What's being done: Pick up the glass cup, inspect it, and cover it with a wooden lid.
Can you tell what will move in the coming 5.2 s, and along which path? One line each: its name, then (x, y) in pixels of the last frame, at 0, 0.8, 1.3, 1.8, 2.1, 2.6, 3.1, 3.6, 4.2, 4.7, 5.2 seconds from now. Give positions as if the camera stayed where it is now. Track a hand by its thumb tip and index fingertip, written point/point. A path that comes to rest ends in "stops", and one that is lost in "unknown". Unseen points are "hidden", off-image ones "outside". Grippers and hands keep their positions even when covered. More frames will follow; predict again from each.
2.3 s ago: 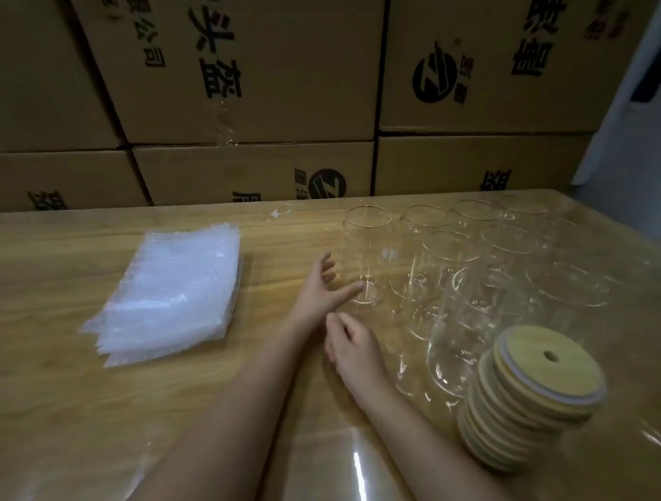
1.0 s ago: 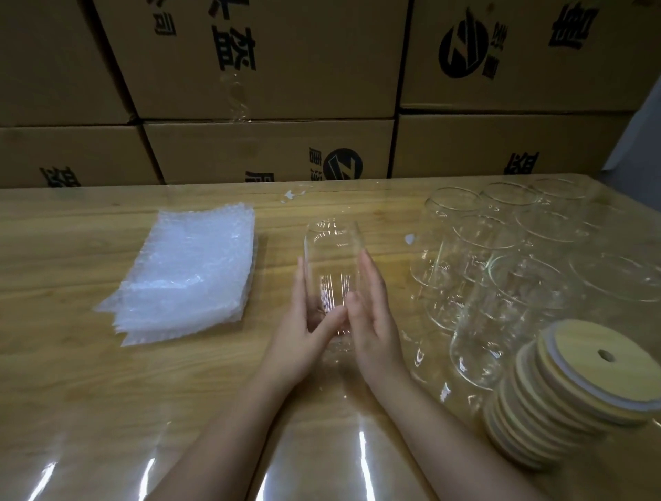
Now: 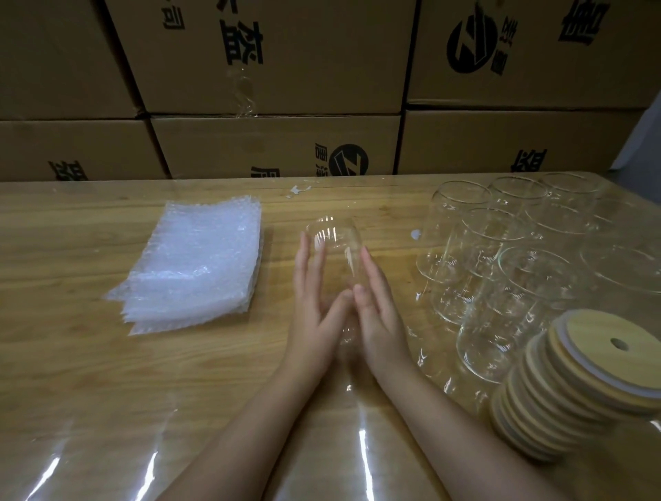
clear glass cup: (335, 277) (321, 273) (372, 281) (351, 278) (376, 294) (364, 287) (353, 272) (306, 266) (340, 310) (331, 280) (318, 274)
left hand: (352, 286)/(326, 237) (311, 258)/(329, 253) (386, 316)/(325, 241) (373, 306)/(321, 241) (387, 327)/(350, 251) (372, 305)/(323, 239) (381, 314)/(327, 239) (298, 257)/(271, 234) (325, 279)/(352, 274) (286, 257)/(287, 246) (274, 257)/(268, 246)
right hand: (351, 281)/(357, 245) (341, 292)/(335, 266) (372, 267)/(341, 276) (373, 278)/(366, 271) (385, 273)/(368, 268) (370, 272)/(357, 272) (384, 269)/(357, 268) (325, 298)/(319, 262) (372, 266)/(377, 248) (381, 270)/(359, 273) (358, 281)/(363, 257)

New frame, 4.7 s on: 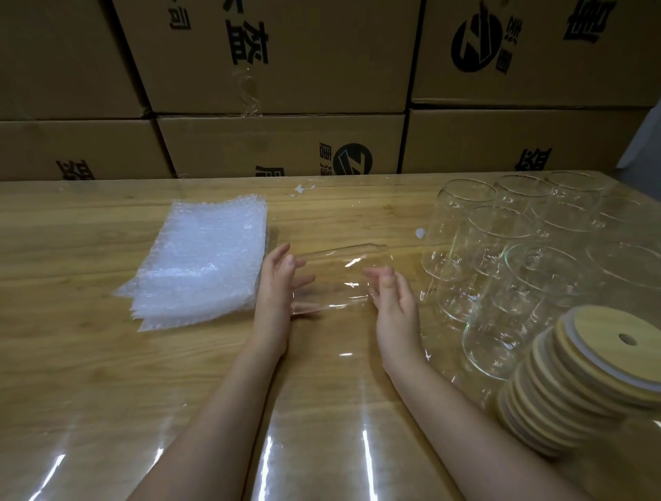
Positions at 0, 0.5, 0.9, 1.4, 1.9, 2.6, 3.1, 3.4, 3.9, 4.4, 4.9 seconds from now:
clear glass cup: (337, 278) (324, 271) (336, 289) (329, 286) (330, 278) (341, 286) (328, 273) (332, 271) (343, 275) (333, 267) (360, 270)
left hand: (293, 254)/(294, 244) (282, 254)/(275, 244) (299, 263)/(302, 253) (279, 259)/(292, 252) (276, 256)/(286, 250) (289, 257)/(302, 250) (271, 257)/(295, 254) (283, 258)/(284, 245) (326, 276)/(308, 245) (272, 258)/(282, 248) (350, 290)/(338, 247)
right hand: (387, 267)/(365, 271) (364, 278)/(369, 254) (385, 271)/(384, 243) (379, 271)/(379, 243) (383, 269)/(364, 263) (403, 270)/(371, 267) (392, 268)/(365, 255) (387, 269)/(375, 257) (383, 274)/(396, 248) (357, 273)/(381, 244) (374, 264)/(367, 251)

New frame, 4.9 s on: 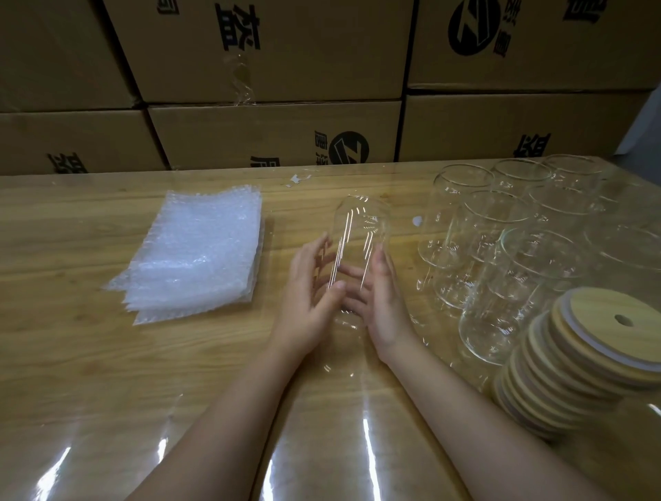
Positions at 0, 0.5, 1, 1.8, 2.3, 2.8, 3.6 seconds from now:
clear glass cup: (355, 258) (357, 251) (330, 263) (338, 272) (357, 254) (333, 269) (336, 255)
left hand: (345, 278)/(333, 235) (362, 267)/(377, 229) (338, 238)/(312, 213) (331, 252)/(293, 214) (374, 283)/(355, 228) (333, 258)/(337, 243) (366, 284)/(301, 217)
right hand: (369, 252)/(363, 240) (372, 256)/(383, 229) (337, 278)/(337, 235) (360, 257)/(350, 236) (378, 253)/(376, 228) (342, 271)/(346, 228) (370, 260)/(346, 255)

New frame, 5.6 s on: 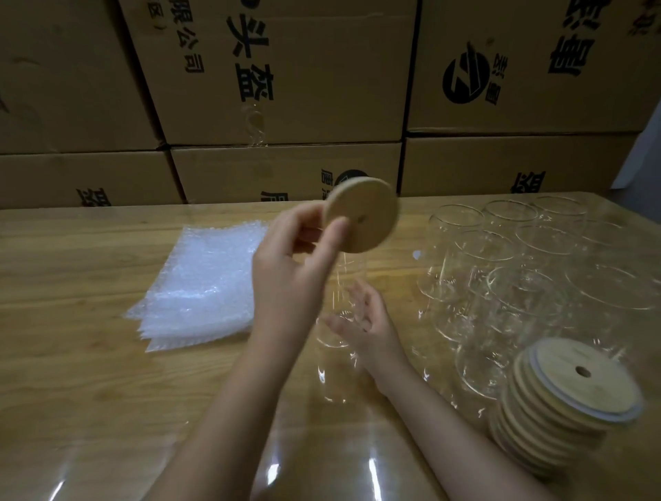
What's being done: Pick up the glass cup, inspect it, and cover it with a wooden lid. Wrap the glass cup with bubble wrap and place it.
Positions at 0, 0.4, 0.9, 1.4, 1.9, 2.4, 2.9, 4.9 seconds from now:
round wooden lid: (360, 215) (326, 236) (335, 244) (336, 247) (340, 246) (338, 247) (335, 245) hidden
bubble wrap pouch: (205, 281) (205, 281) (205, 281) (205, 281) (205, 281) (205, 281) (205, 281) (259, 255)
left hand: (350, 223)/(347, 214) (308, 231)/(301, 225) (343, 254)/(335, 234) (347, 263)/(344, 242) (349, 263)/(352, 245) (347, 261)/(355, 242) (344, 259)/(324, 225) (149, 191)/(145, 191)
right hand: (318, 316)/(348, 277) (323, 322)/(348, 279) (322, 321)/(348, 280) (323, 320)/(349, 281) (325, 321)/(347, 279) (321, 319)/(349, 278) (324, 319)/(348, 277) (334, 233)/(364, 178)

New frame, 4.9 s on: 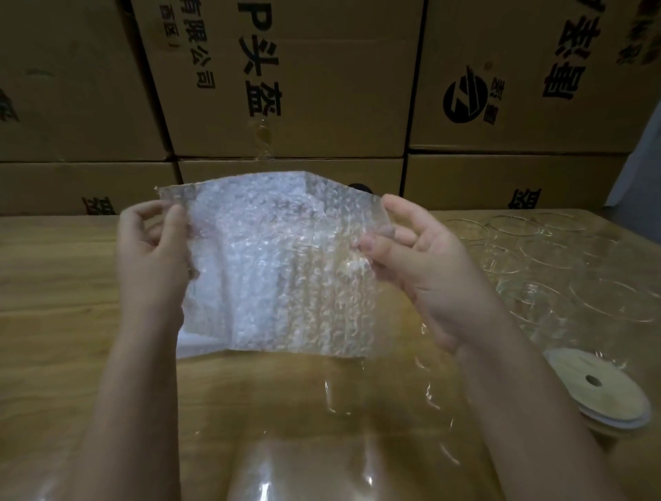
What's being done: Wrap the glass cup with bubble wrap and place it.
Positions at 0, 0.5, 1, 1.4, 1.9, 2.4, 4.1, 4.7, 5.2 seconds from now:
clear glass cup: hidden (345, 311) (345, 311) (345, 311) (345, 311) (345, 311) hidden (340, 312) (360, 299)
round wooden lid: hidden (346, 254) (346, 254) (346, 254) (346, 254) (346, 254) hidden (343, 260) (368, 252)
bubble wrap pouch: (281, 264) (297, 226) (265, 332) (293, 359) (295, 361) (281, 313) (345, 330) (281, 296) (288, 296)
left hand: (173, 202)/(170, 202) (188, 209)/(181, 207) (231, 263)/(243, 297) (306, 252)/(279, 314) (331, 275)/(322, 283) (254, 244)/(253, 256) (357, 243)/(349, 247) (269, 219)/(268, 228) (276, 219)/(280, 226)
right hand: (356, 245)/(379, 194) (397, 216)/(401, 225) (346, 247)/(330, 252) (297, 292)/(284, 237) (296, 303)/(276, 253) (331, 275)/(298, 281) (318, 266)/(296, 260) (338, 293)/(344, 252) (327, 281)/(363, 247)

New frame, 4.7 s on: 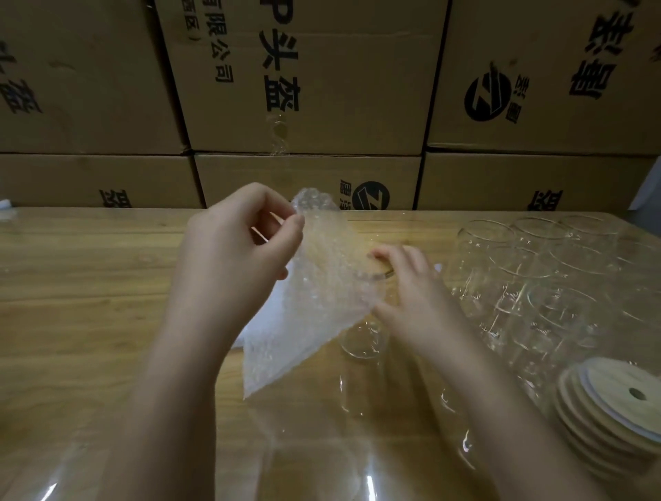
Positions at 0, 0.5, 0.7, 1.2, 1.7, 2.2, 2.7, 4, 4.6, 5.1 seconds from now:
clear glass cup: (364, 312) (386, 300) (422, 207) (420, 190) (424, 216) (445, 217) (377, 291) (347, 310) (353, 308) (371, 319)
round wooden lid: (367, 259) (393, 252) (488, 188) (530, 155) (469, 167) (499, 146) (387, 229) (341, 255) (349, 256) (388, 279)
bubble wrap pouch: (308, 294) (314, 294) (318, 294) (316, 296) (340, 291) (377, 292) (358, 314) (346, 313) (351, 305) (367, 315)
left hand: (298, 216)/(297, 225) (304, 215)/(308, 222) (305, 214)/(310, 223) (309, 213)/(309, 227) (334, 214)/(337, 223) (338, 232)/(344, 235) (338, 230)/(342, 237) (346, 292)/(337, 288) (333, 277)/(328, 271) (358, 334)/(349, 328)
right hand: (361, 292)/(366, 251) (351, 280)/(388, 246) (413, 208)/(494, 185) (499, 140)/(512, 143) (393, 215)/(478, 154) (418, 202)/(517, 133) (348, 285)/(385, 228) (387, 281)/(370, 254) (377, 261)/(388, 265) (407, 266)/(394, 255)

